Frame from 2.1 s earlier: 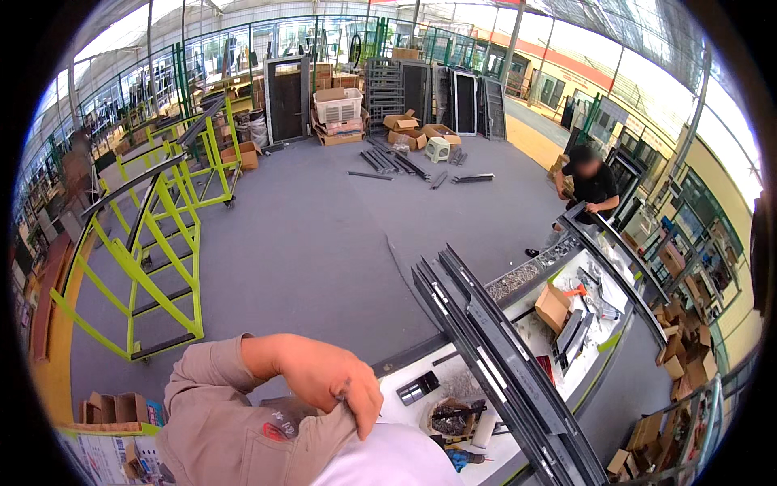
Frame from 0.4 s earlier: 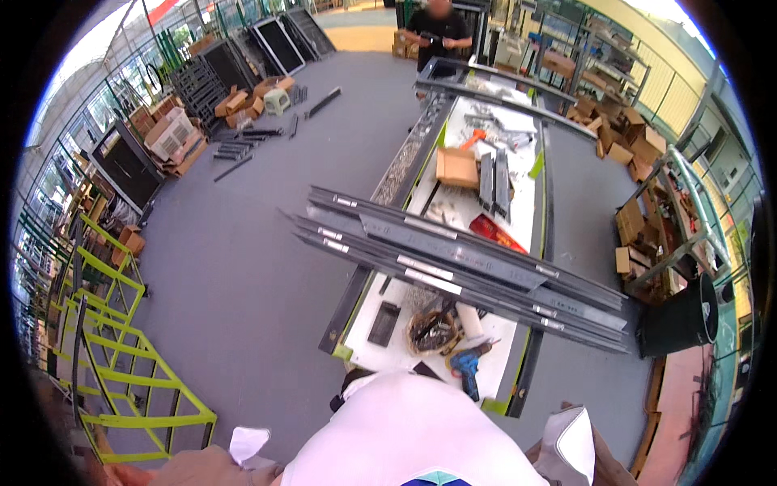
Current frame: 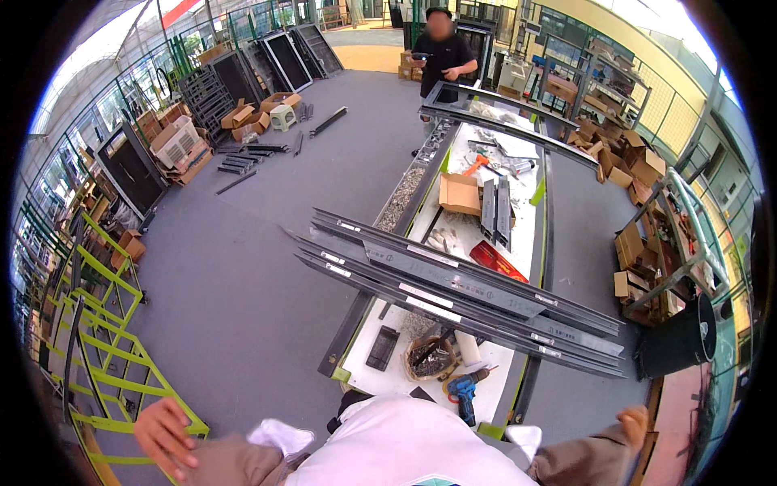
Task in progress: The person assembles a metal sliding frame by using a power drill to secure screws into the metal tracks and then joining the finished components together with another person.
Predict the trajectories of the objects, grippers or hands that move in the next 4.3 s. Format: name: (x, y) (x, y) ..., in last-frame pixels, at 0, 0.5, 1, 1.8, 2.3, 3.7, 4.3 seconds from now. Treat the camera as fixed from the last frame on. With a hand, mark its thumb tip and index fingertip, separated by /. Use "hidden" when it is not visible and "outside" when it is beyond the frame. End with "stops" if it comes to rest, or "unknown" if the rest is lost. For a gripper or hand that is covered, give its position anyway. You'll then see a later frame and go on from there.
short dark gray metal profile: (452, 278) (452, 278) (452, 278) (432, 275) (429, 272) (419, 298) (422, 300)
left hand: (173, 469)/(180, 473) (347, 485)/outside (301, 343)/(304, 341) (345, 346)/(328, 331) stops
right hand: (591, 426)/(601, 423) (490, 455)/(482, 453) (477, 406)/(475, 392) (481, 307)/(485, 282) (492, 316)/(497, 291) (481, 337)/(486, 312) (476, 338)/(480, 305)

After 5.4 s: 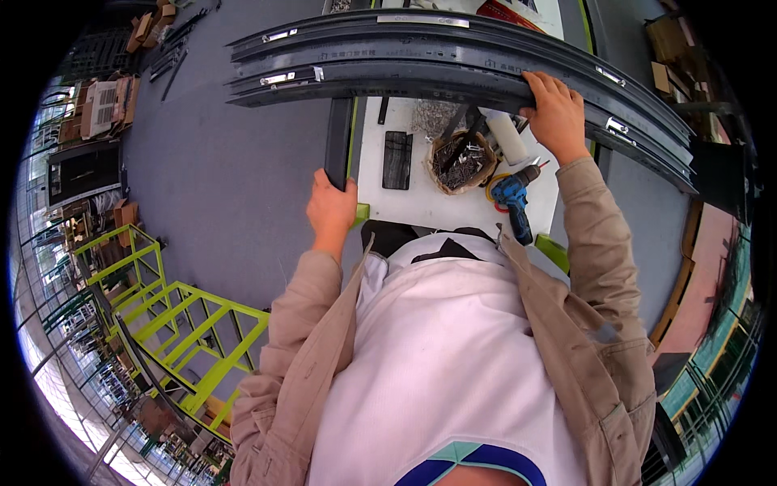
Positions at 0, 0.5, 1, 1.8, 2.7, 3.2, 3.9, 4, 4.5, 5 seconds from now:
short dark gray metal profile: (435, 83) (442, 66) (456, 67) (474, 63) stops
bunch of long dark metal tracks: (459, 63) (468, 49) (481, 53) (476, 44) stops
right hand: (528, 109)/(526, 73) (528, 94)/(527, 61) (525, 91)/(535, 59) (537, 163)/(542, 151) (587, 164)/(601, 172) stops

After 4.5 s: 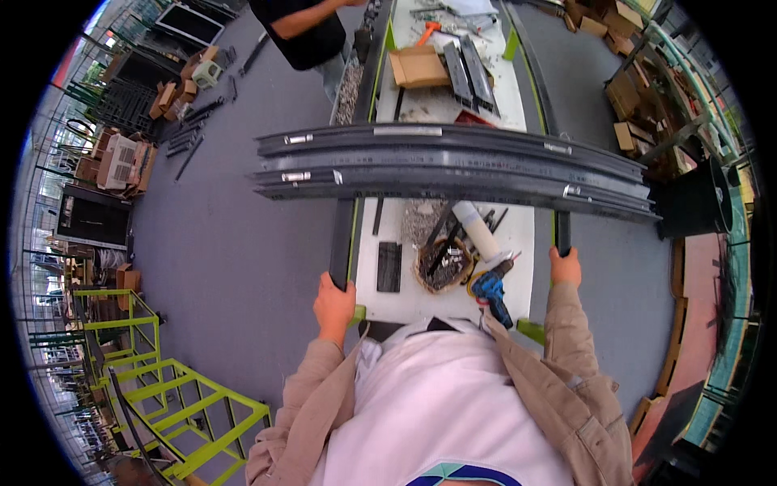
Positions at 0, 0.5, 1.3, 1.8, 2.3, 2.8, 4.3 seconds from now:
right hand: (553, 248)/(566, 253) (551, 249)/(566, 253) (552, 249)/(564, 254) (552, 248)/(566, 251) (557, 243)/(570, 244) (557, 242)/(570, 242) (540, 235)/(553, 234)

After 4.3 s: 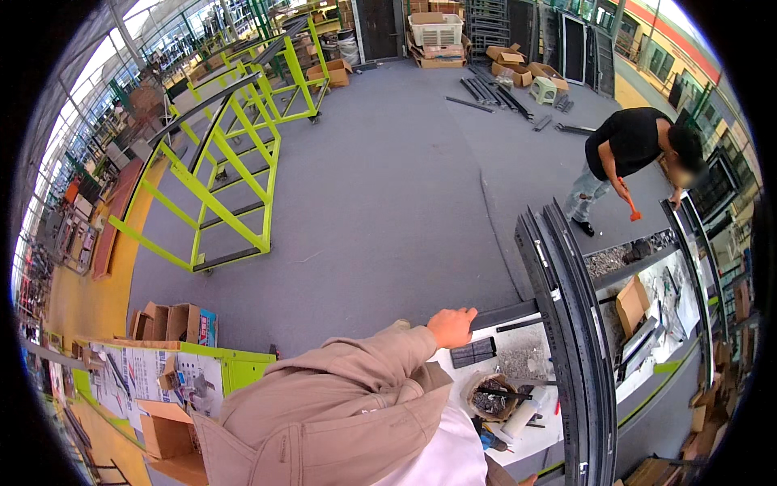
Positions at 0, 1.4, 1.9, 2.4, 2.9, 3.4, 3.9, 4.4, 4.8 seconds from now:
left hand: (469, 333)/(469, 317) (464, 329)/(462, 309) (462, 327)/(460, 306) (464, 327)/(462, 305) (462, 327)/(459, 306) (466, 320)/(465, 299) (467, 317)/(475, 296) (439, 393)/(446, 390) outside
right hand: (536, 459)/(536, 469) (529, 473)/(525, 484) (528, 471)/(524, 483) (529, 472)/(524, 483) (528, 471)/(524, 482) (514, 475)/(519, 485) outside outside outside

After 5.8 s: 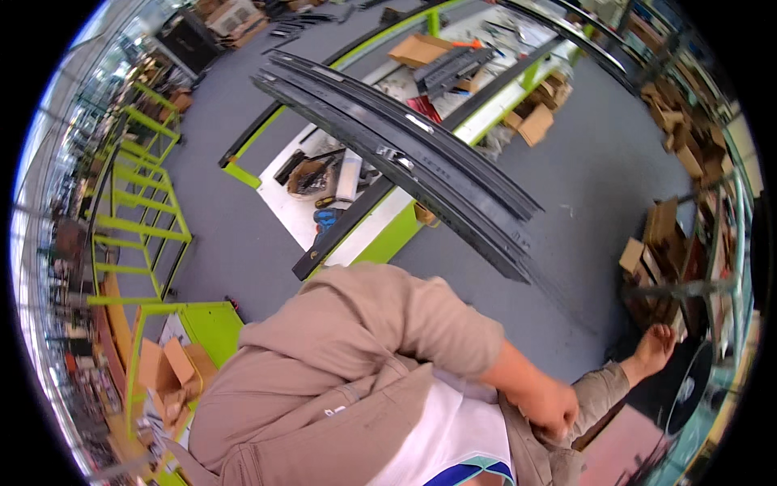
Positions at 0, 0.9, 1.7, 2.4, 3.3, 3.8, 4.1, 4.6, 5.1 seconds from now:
short dark gray metal profile: (358, 140) (340, 134) (346, 137) (357, 110) (369, 120) (361, 113) (362, 113) (376, 124) (374, 121)
bunch of long dark metal tracks: (395, 142) (364, 127) (349, 114) (362, 123) (381, 138) stops
left hand: (559, 436)/(554, 434) (346, 123)/(329, 136) (344, 138)/(334, 145) (357, 119)/(353, 123) (356, 135)/(336, 139) (370, 115)/(367, 102) stops
right hand: (670, 338)/(670, 332) (477, 192)/(489, 159) (412, 165)/(417, 140) (392, 149)/(388, 119) (406, 152)/(396, 137) (416, 157)/(395, 146) (413, 162)/(396, 146) (463, 160)/(474, 140) (474, 172)/(495, 170)

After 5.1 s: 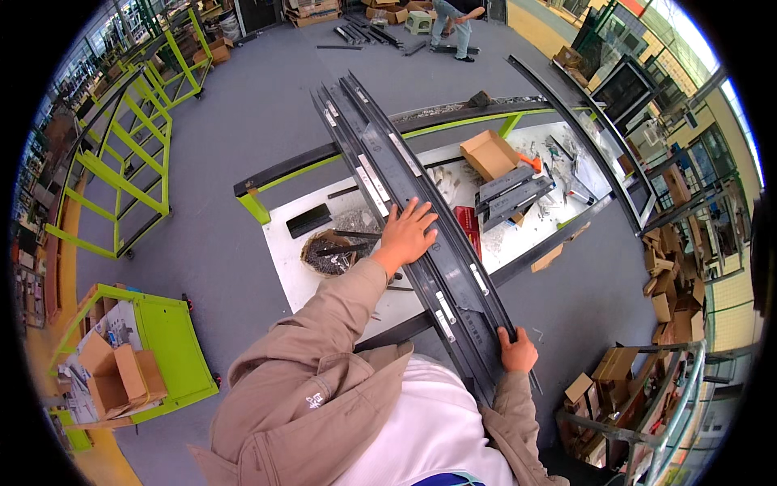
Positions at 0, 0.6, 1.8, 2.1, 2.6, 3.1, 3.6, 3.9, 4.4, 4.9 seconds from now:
short dark gray metal profile: (425, 219) (418, 214) (429, 244) stops
left hand: (435, 230)/(434, 214) (432, 230)/(432, 214) (366, 324)/(368, 309) (390, 384)/(385, 379) (375, 424)/(363, 421) (329, 353)/(316, 330) (321, 351)/(304, 331) (325, 352)/(306, 330) stops
right hand: (501, 328)/(517, 329) (498, 327)/(514, 329) (495, 320)/(507, 319) (493, 344)/(514, 326) (505, 369)/(527, 347) (499, 365)/(522, 343) stops

